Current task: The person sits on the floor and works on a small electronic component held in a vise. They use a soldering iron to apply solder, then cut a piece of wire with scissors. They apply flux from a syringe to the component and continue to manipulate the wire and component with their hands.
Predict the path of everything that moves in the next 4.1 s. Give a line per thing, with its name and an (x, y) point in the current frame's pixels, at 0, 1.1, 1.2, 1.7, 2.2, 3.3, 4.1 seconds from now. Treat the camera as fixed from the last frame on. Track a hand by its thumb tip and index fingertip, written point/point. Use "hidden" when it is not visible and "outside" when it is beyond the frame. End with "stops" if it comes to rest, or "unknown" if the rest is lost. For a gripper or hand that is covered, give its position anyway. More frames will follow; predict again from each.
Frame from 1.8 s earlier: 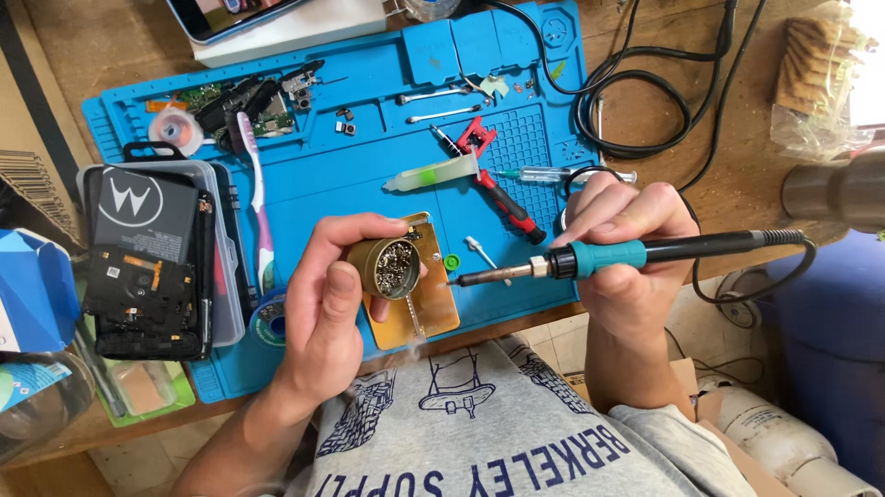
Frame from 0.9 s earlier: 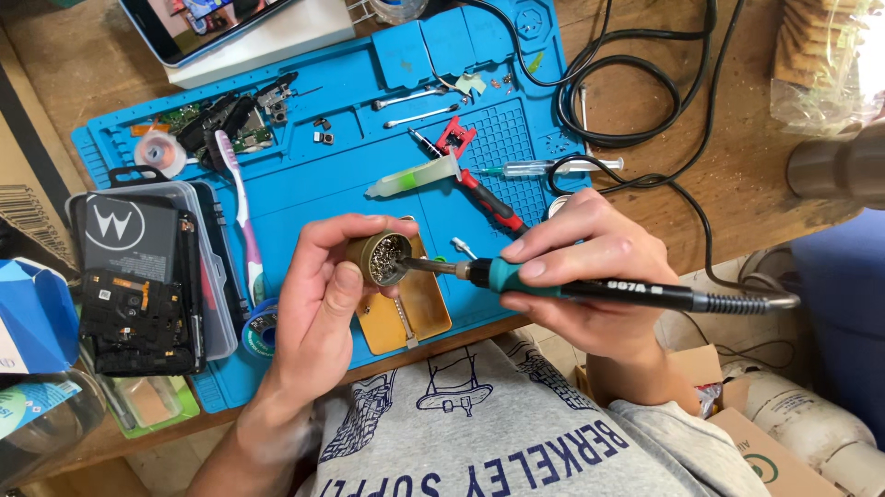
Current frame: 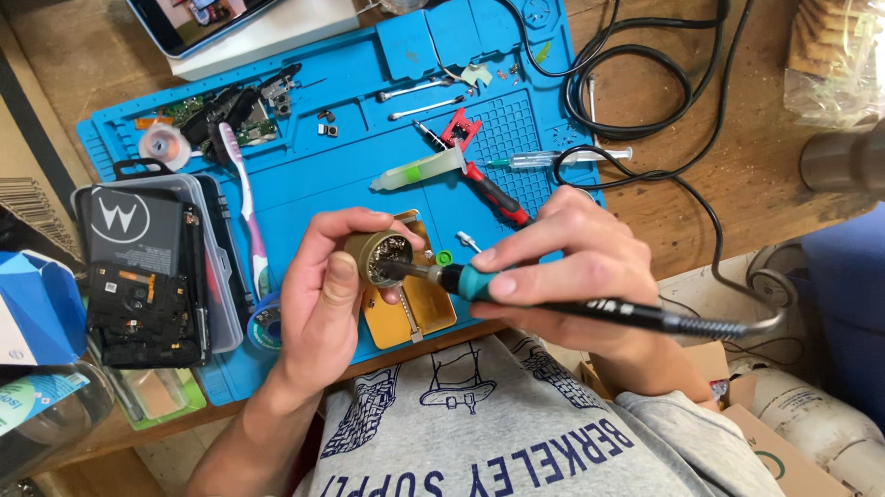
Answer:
soldering iron with teal and black handle: (532, 295) (531, 293) (527, 294) (536, 295) (507, 307) (570, 234) (706, 286)
gold tin of brass wool: (380, 258) (380, 255) (377, 252) (375, 251) (361, 249) (353, 246) (345, 263)
left hand: (343, 263)/(384, 228) (341, 253)/(389, 228) (338, 250)/(383, 224) (337, 253)/(381, 222) (321, 258)/(364, 220) (308, 262)/(354, 216) (303, 270)/(347, 228)
right hand: (476, 308)/(499, 289) (471, 300)/(498, 278) (457, 300)/(480, 281) (474, 303)/(499, 283) (457, 309)/(472, 297) (549, 254)/(580, 213) (716, 315)/(734, 284)

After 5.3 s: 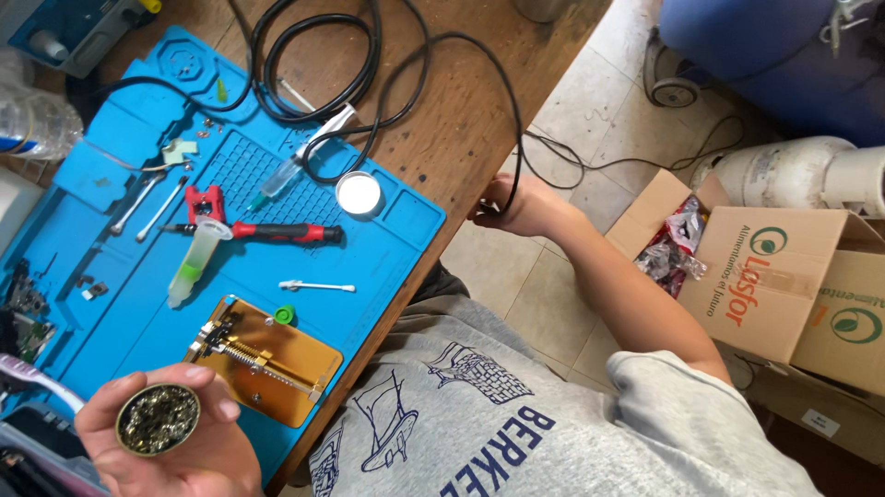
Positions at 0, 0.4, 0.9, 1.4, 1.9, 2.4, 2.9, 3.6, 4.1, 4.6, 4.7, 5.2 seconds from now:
gold tin of brass wool: (158, 420) (154, 416) (149, 417) (139, 431) (46, 453) outside outside (133, 487) (158, 458) (143, 461) (147, 457) outside
left hand: (114, 455)/(140, 390) (103, 452)/(132, 386) (94, 454)/(124, 387) (84, 472)/(118, 403) outside/(44, 432) outside outside outside/(179, 414) outside/(217, 402) (116, 476)/(209, 403) (122, 468)/(210, 403) outside/(64, 479)
right hand: (476, 217)/(476, 213) (463, 203)/(456, 196) (458, 202)/(452, 197) (487, 222)/(506, 219) (290, 324)/(297, 314) (183, 477)/(148, 446) (163, 439)/(152, 410) (312, 379)/(309, 358) (350, 234)/(340, 173) (340, 234)/(342, 194) (347, 235)/(354, 201) (354, 228)/(349, 175)

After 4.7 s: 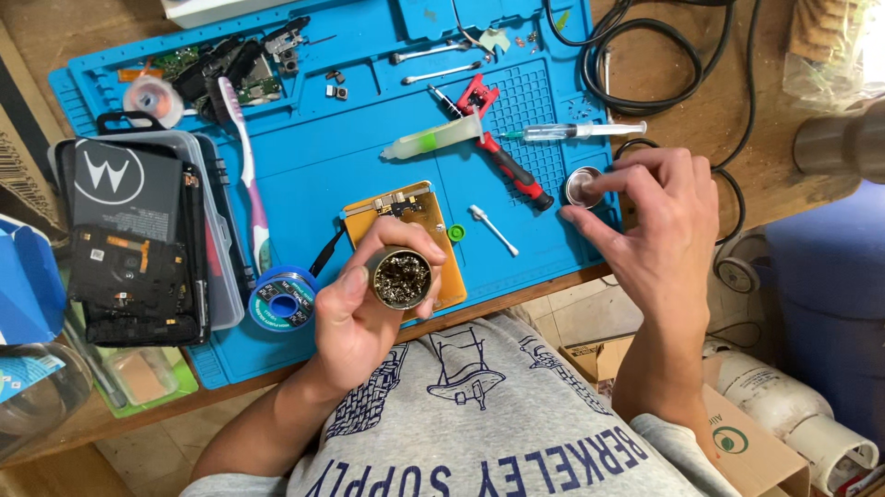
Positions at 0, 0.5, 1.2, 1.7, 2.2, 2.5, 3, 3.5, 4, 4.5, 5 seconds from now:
gold tin of brass wool: (401, 277) (280, 269) (366, 247) (403, 264) (419, 255) (410, 280) (416, 166) (317, 164) stops
round metal tin lid: (585, 186) (589, 185) (455, 232) (436, 264) (446, 247) (410, 255) (416, 149) (325, 159) stops
left hand: (363, 269)/(433, 266) (247, 276)/(316, 241) (347, 291)/(368, 214) (401, 302)/(410, 219) (407, 297)/(425, 205) (418, 335)/(350, 221) (331, 397)/(310, 408) (368, 369)/(376, 371) (405, 359)/(431, 354) (383, 343)/(392, 357) (349, 348)/(371, 357)
right hand: (561, 207)/(596, 187) (564, 204)/(606, 164) (441, 261)/(446, 197) (432, 299)/(414, 222) (437, 293)/(431, 205) (409, 334)/(387, 230) (416, 184)/(402, 136) (353, 200)/(370, 139) (523, 221)/(529, 200) (410, 257)/(419, 236) (190, 113)/(127, 70)

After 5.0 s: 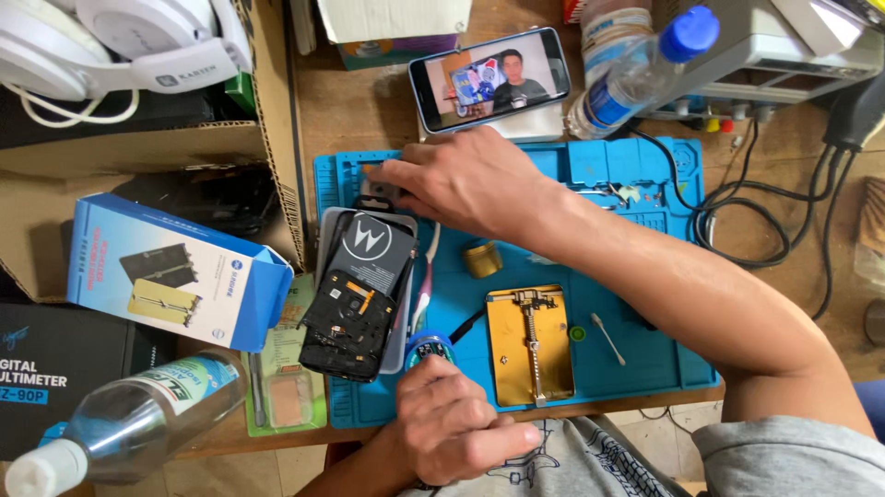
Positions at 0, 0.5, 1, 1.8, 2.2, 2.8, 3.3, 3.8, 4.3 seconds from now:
pink spool of desoldering wick: (376, 185) (374, 187) (377, 188) (382, 189) (389, 188) (561, 270) (593, 386) (585, 382) (593, 423)
left hand: (516, 411)/(537, 424) (533, 411)/(549, 425) (535, 424)/(553, 426) (534, 432)/(548, 416) (534, 443)/(545, 421) (509, 388)/(522, 376) (558, 377)/(540, 364) (566, 370)/(556, 359) (592, 413)/(585, 408)
right hand: (399, 201)/(371, 166) (394, 188)/(391, 164) (396, 202)/(377, 166) (401, 203)/(377, 174) (391, 179)/(387, 166) (546, 274)/(555, 254) (595, 393)/(603, 370) (569, 388)/(591, 376) (592, 425)/(602, 417)

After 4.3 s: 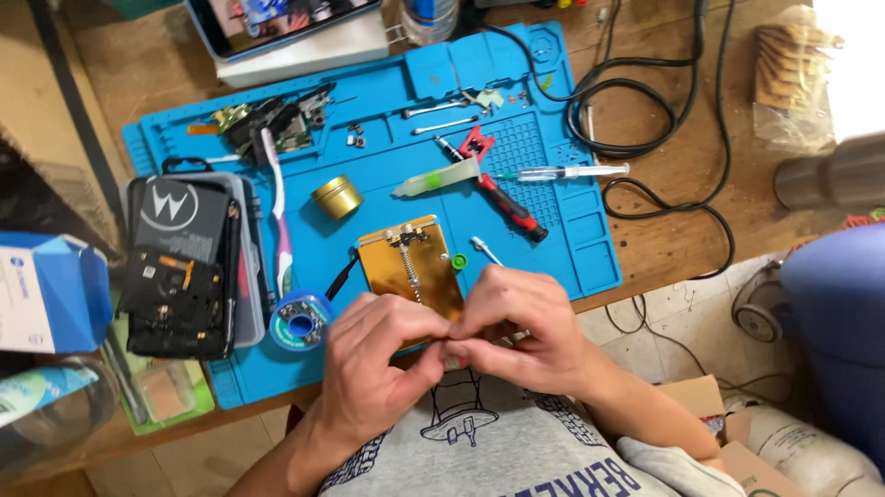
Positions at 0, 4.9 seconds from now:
right hand: (446, 347)/(459, 337) outside

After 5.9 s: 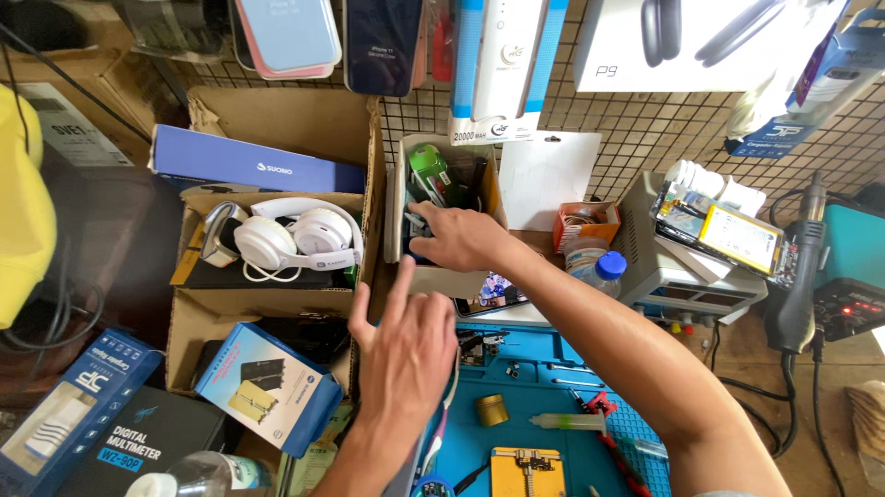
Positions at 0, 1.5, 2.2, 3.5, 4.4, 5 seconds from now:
pink spool of desoldering wick: hidden hidden hidden hidden (437, 323) outside
blue-handled scissors: hidden (438, 256) (438, 256) (426, 256) (575, 355) (578, 495)
black marker pen: hidden hidden (476, 169) (519, 208) (606, 354) outside
left hand: (445, 325)/(446, 319) (444, 340)/(442, 330) (447, 344)/(444, 331) (446, 346)/(444, 334) (451, 308)/(449, 310) outside
right hand: (414, 239)/(411, 204) (420, 222)/(416, 199) (423, 207)/(414, 202) (430, 265)/(442, 261) (589, 359)/(624, 359) outside

